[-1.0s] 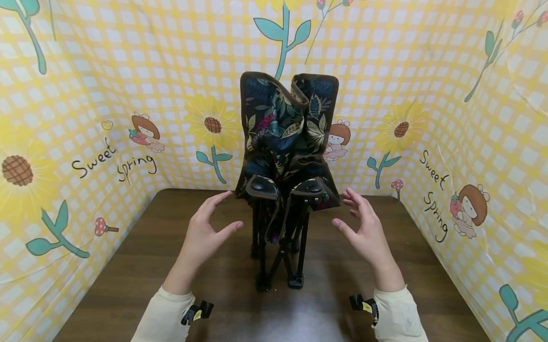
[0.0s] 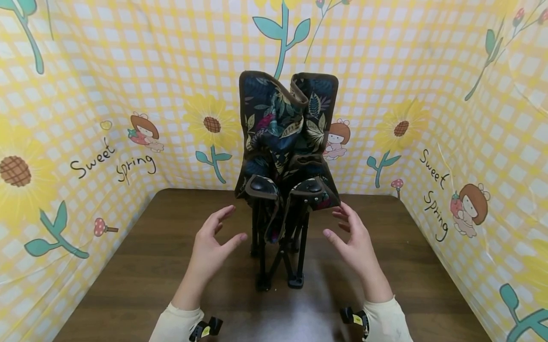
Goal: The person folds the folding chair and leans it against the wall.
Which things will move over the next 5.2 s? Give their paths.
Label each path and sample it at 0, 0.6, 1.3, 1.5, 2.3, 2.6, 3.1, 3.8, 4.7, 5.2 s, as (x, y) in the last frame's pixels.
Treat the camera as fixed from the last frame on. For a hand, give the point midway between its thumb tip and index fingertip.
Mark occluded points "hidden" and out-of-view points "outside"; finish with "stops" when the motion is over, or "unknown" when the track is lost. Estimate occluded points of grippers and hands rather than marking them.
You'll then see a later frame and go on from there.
left hand: (232, 220) (235, 228) (240, 235) (241, 236) (244, 241) (245, 243) (251, 247) (251, 249) (253, 252) (253, 253)
right hand: (321, 216) (318, 220) (312, 224) (311, 226) (304, 231) (303, 233) (299, 237) (296, 242) (293, 249) (293, 252)

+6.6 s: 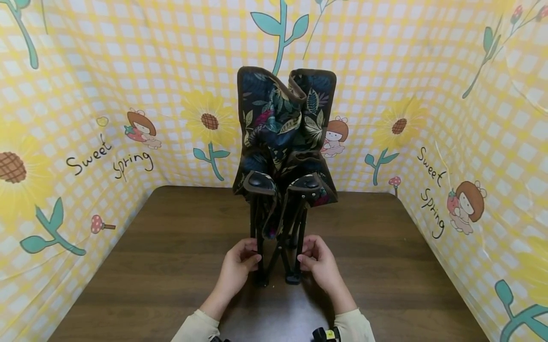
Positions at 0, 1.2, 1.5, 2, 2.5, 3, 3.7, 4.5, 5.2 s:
dark leaf-patterned folding chair: (282, 166) (283, 164) (283, 163) (283, 161) (283, 160) (283, 159) (283, 156) (283, 152) (283, 151)
left hand: (251, 248) (253, 243) (253, 242) (253, 240) (253, 237) (254, 236) (254, 233) (254, 229) (255, 226)
right hand: (291, 248) (290, 245) (290, 243) (290, 241) (290, 239) (290, 238) (289, 235) (289, 232) (288, 229)

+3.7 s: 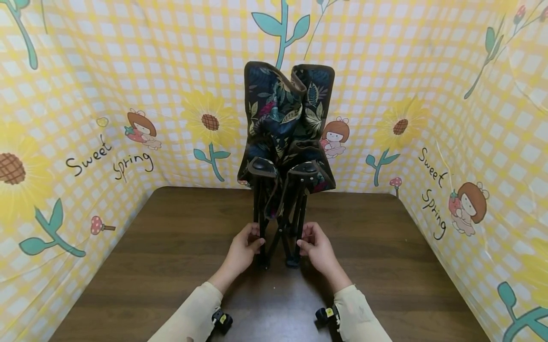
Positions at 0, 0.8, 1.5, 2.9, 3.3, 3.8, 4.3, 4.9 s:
dark leaf-patterned folding chair: (283, 156) (283, 152) (283, 151) (282, 147) (282, 146) stops
left hand: (255, 233) (255, 228) (255, 226) (255, 223) (255, 222) (255, 220) stops
right hand: (290, 235) (290, 232) (289, 229) (288, 224) (288, 223) (289, 222) stops

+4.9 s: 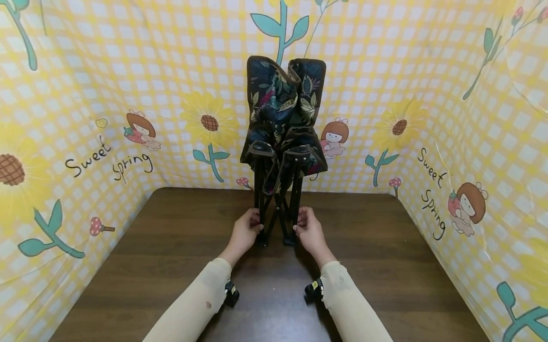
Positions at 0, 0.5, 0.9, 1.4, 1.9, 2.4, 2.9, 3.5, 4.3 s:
left hand: (253, 218) (254, 216) (253, 215) (253, 214) (254, 213) (254, 212) (254, 210) stops
right hand: (287, 218) (287, 217) (286, 215) (286, 214) (286, 212) (286, 212) (286, 210) stops

